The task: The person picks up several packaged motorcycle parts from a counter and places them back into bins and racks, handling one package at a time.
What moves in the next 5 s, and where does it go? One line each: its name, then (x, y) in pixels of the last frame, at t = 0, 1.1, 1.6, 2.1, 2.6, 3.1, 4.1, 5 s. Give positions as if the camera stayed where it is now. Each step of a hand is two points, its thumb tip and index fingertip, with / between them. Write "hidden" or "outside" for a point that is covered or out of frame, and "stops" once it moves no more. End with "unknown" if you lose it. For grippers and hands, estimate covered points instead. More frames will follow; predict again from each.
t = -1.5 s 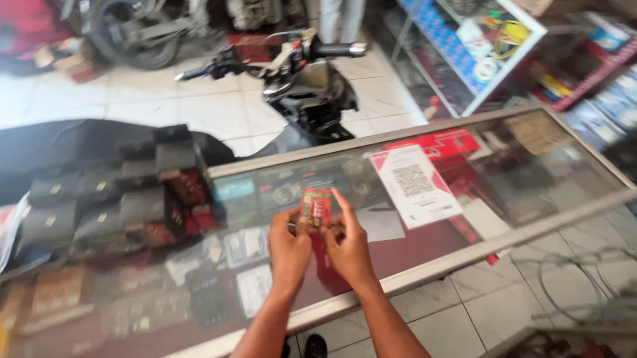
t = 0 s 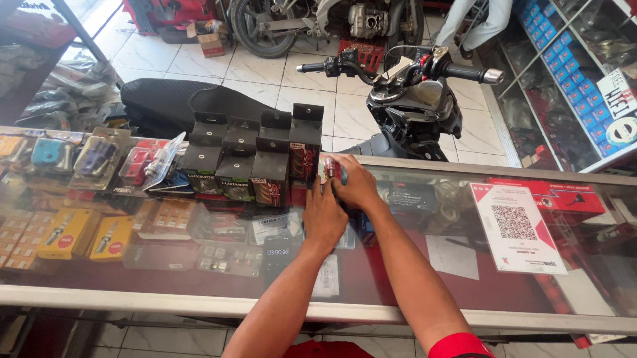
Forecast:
left hand: (334, 205)/(331, 180) (369, 212)/(368, 190) (484, 332)/(507, 317) outside outside unknown
right hand: (333, 180)/(331, 154) (375, 213)/(377, 189) (491, 337)/(505, 315) outside outside unknown

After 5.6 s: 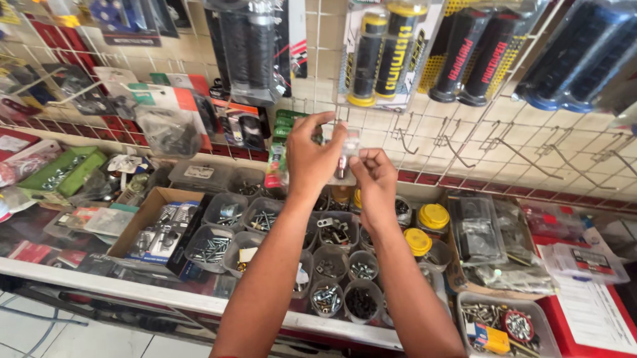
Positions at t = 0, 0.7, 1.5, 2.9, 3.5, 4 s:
small grey bulb blister pack: (345, 156) (337, 152) (217, 310) hidden hidden hidden
left hand: (342, 124)/(332, 113) (334, 125)/(341, 125) (226, 316)/(224, 307) unknown
right hand: (352, 159)/(355, 156) (350, 155)/(349, 150) (237, 322)/(232, 297) unknown

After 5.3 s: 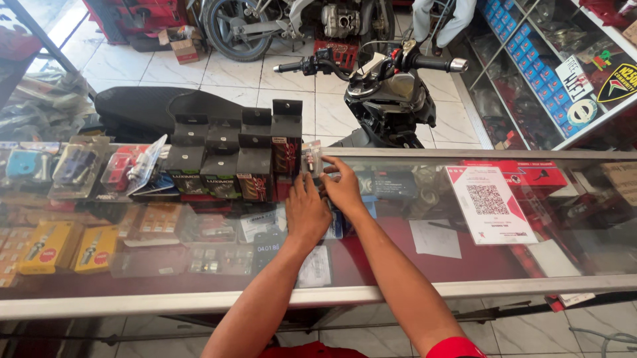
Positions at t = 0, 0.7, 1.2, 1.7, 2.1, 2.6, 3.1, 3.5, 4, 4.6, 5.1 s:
small grey bulb blister pack: (312, 160) (333, 127) stops
left hand: (324, 201)/(308, 173) (418, 235)/(421, 200) outside/(575, 351) outside outside unknown
right hand: (321, 176)/(321, 158) (427, 233)/(437, 205) outside outside outside unknown

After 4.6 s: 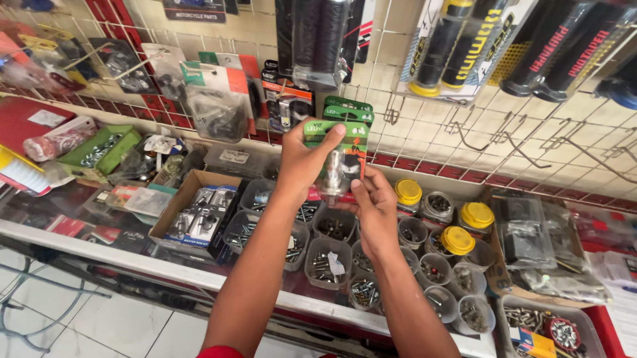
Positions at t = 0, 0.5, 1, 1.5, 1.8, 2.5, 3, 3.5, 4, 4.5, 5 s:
green LED bulb blister pack: (335, 159) (300, 201) (233, 264) outside outside outside hidden hidden hidden hidden hidden
left hand: (343, 128)/(337, 133) (305, 221)/(299, 210) (244, 300)/(233, 273) outside outside unknown
right hand: (355, 180)/(349, 165) (320, 222)/(317, 204) (252, 296)/(252, 259) outside outside outside unknown

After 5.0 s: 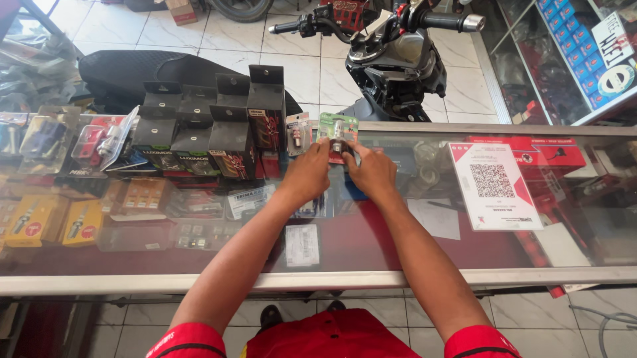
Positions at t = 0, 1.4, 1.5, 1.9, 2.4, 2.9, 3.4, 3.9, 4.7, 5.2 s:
left hand: (325, 172)/(325, 141) (332, 183)/(326, 154) (332, 185)/(326, 153) (367, 218)/(368, 181) (449, 339)/(478, 310) outside outside outside unknown
right hand: (344, 155)/(346, 141) (342, 156)/(345, 141) (343, 155)/(347, 138) (377, 200)/(381, 182) (471, 342)/(491, 331) outside outside outside unknown

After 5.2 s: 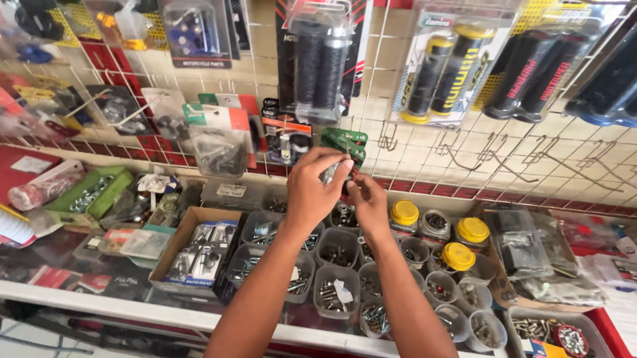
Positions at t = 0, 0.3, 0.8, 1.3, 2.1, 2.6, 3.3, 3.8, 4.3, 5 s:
green LED bulb blister pack: (341, 164) (349, 181) (341, 186) (331, 192) (284, 262) outside outside hidden hidden hidden
left hand: (347, 162)/(344, 156) (352, 163)/(343, 152) (338, 151)/(338, 151) (333, 205)/(328, 188) (305, 283)/(281, 260) outside outside unknown
right hand: (350, 184)/(348, 182) (364, 192)/(357, 184) (362, 192)/(356, 180) (354, 194)/(349, 181) (308, 281)/(296, 246) outside/(231, 331) outside unknown

